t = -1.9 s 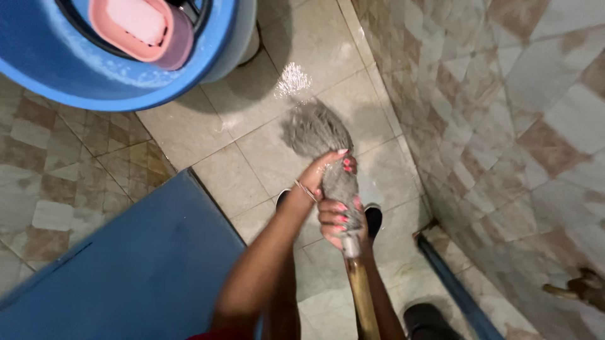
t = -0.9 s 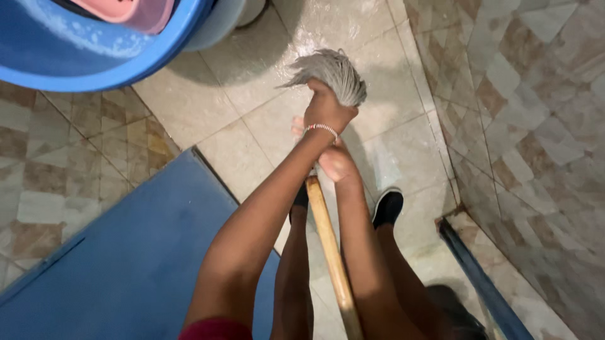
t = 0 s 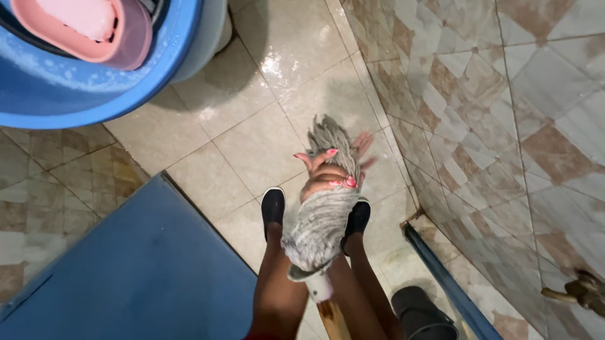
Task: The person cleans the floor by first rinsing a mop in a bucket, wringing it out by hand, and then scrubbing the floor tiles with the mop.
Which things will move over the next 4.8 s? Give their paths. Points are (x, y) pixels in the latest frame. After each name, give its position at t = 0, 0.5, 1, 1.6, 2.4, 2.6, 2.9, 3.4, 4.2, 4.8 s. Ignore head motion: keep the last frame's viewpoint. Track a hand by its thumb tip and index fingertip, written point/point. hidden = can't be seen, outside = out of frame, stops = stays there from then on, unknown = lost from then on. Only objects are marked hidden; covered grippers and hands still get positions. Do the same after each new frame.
grey string mop with wooden handle: (317, 227) (298, 220) (291, 192) (286, 189) (291, 185) (253, 179) (204, 184) (290, 306) outside outside
left hand: (320, 161)/(344, 150) (333, 130)/(338, 125) (333, 125)/(339, 125) (314, 123)/(305, 118) (287, 192)/(274, 176) (241, 165)/(234, 165) (176, 169)/(201, 171) outside/(352, 288) outside outside
right hand: (363, 160)/(322, 141) (334, 168)/(301, 173) (297, 158)/(297, 160) (286, 154)/(308, 138) (324, 173)/(316, 165) (304, 226)/(281, 238) outside outside outside outside

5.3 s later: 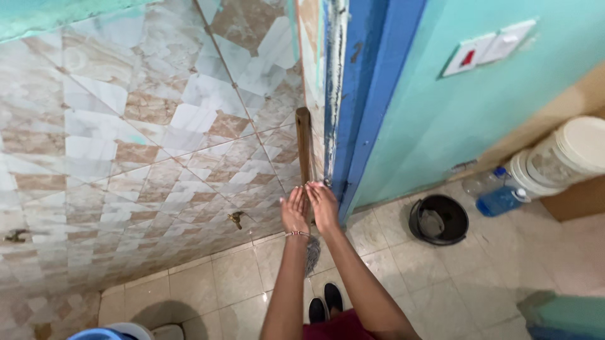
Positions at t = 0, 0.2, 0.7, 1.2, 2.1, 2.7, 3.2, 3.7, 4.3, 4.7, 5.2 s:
black plastic bucket: (439, 220) (439, 220) (439, 220) (439, 220) (439, 220) (425, 210) (413, 225) (378, 292) (294, 310) (247, 289) (231, 292)
left hand: (281, 199)/(296, 188) (293, 214)/(309, 197) (350, 217)/(370, 208) (388, 213)/(407, 204) (407, 231)/(418, 222) (402, 245)/(409, 234) (396, 267)/(399, 262) (358, 314)/(352, 327) outside (267, 330)/(264, 327) (261, 318)/(260, 312)
right hand: (321, 187)/(314, 185) (354, 200)/(333, 195) (437, 230)/(409, 215) (486, 233)/(461, 219) (495, 227)/(476, 225) (413, 240)/(414, 227) (417, 238)/(417, 237) (396, 294)/(388, 295) (305, 308)/(298, 308) (273, 281)/(271, 283) (254, 264)/(255, 263)

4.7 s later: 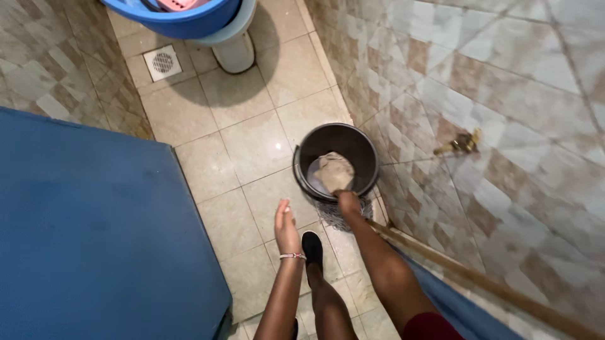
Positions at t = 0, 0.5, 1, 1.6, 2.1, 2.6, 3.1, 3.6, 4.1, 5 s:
black plastic bucket: (337, 163) (365, 139) stops
brass tap handle: (465, 143) (465, 143) (438, 142) (452, 132) (450, 144) (429, 150) (455, 144) (477, 136) stops
left hand: (285, 210)/(285, 201) (304, 199)/(309, 194) (326, 158)/(335, 155) (344, 81)/(357, 89) (340, 87)/(353, 93) (337, 91)/(351, 97) (332, 68)/(349, 75) outside outside outside
right hand: (338, 198)/(334, 194) (387, 180)/(385, 178) (450, 140)/(420, 147) (452, 105)/(459, 101) (462, 115)/(464, 109) (415, 147)/(421, 153) (465, 124)/(465, 136) outside outside unknown

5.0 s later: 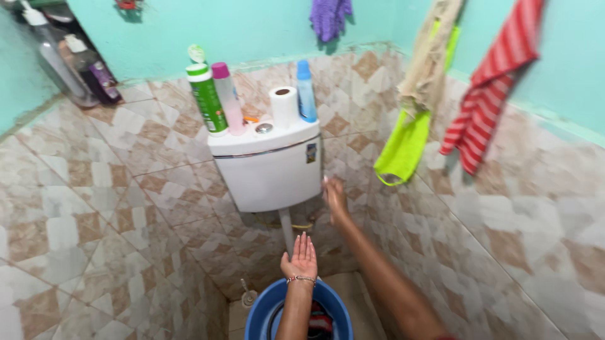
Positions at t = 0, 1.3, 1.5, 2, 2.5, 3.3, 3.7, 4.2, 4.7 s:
light blue detergent bottle: (306, 96) (358, 261) (378, 293) (430, 306) (449, 308) (429, 309) (459, 306) (481, 307) (477, 310)
blue bottle cap: (303, 70) (369, 230) (397, 256) (444, 286) (465, 301) (415, 297) (413, 303) (434, 327) (440, 337)
left hand: (285, 252)/(299, 236) (363, 222)/(366, 218) (406, 267)/(406, 269) (470, 301)/(456, 301) (477, 321)/(486, 294) (429, 308)/(413, 297) (424, 314)/(426, 300) outside/(437, 315) outside/(442, 322)
right hand: (325, 179)/(324, 179) (347, 273)/(355, 257) (369, 306)/(374, 286) (411, 311)/(436, 301) (436, 318)/(462, 304) (432, 330)/(444, 305) (462, 325)/(472, 301) (489, 333)/(481, 306) (498, 332)/(477, 308)

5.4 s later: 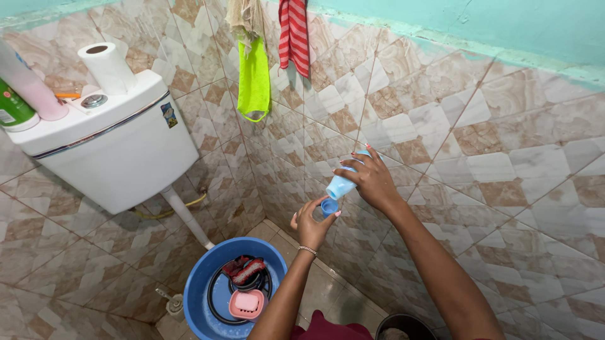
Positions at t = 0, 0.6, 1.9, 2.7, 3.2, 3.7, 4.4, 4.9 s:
light blue detergent bottle: (348, 177) (349, 178) (388, 271) outside outside outside stops
blue bottle cap: (329, 206) (331, 206) (346, 267) outside outside outside outside outside
left hand: (341, 214)/(327, 199) (343, 215)/(329, 200) (357, 276)/(346, 258) outside outside outside outside outside
right hand: (352, 177)/(335, 171) (356, 180)/(337, 173) (378, 273)/(390, 261) outside outside outside outside outside

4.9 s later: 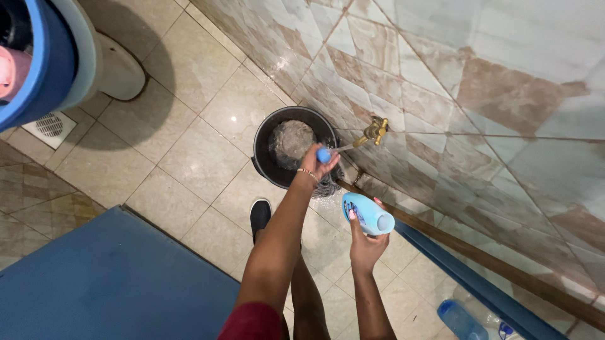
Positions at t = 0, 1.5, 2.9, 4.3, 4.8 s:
left hand: (322, 143)/(329, 147) (324, 158)/(326, 143) (321, 157)/(319, 139) (328, 150)/(333, 157) (319, 158)/(326, 166)

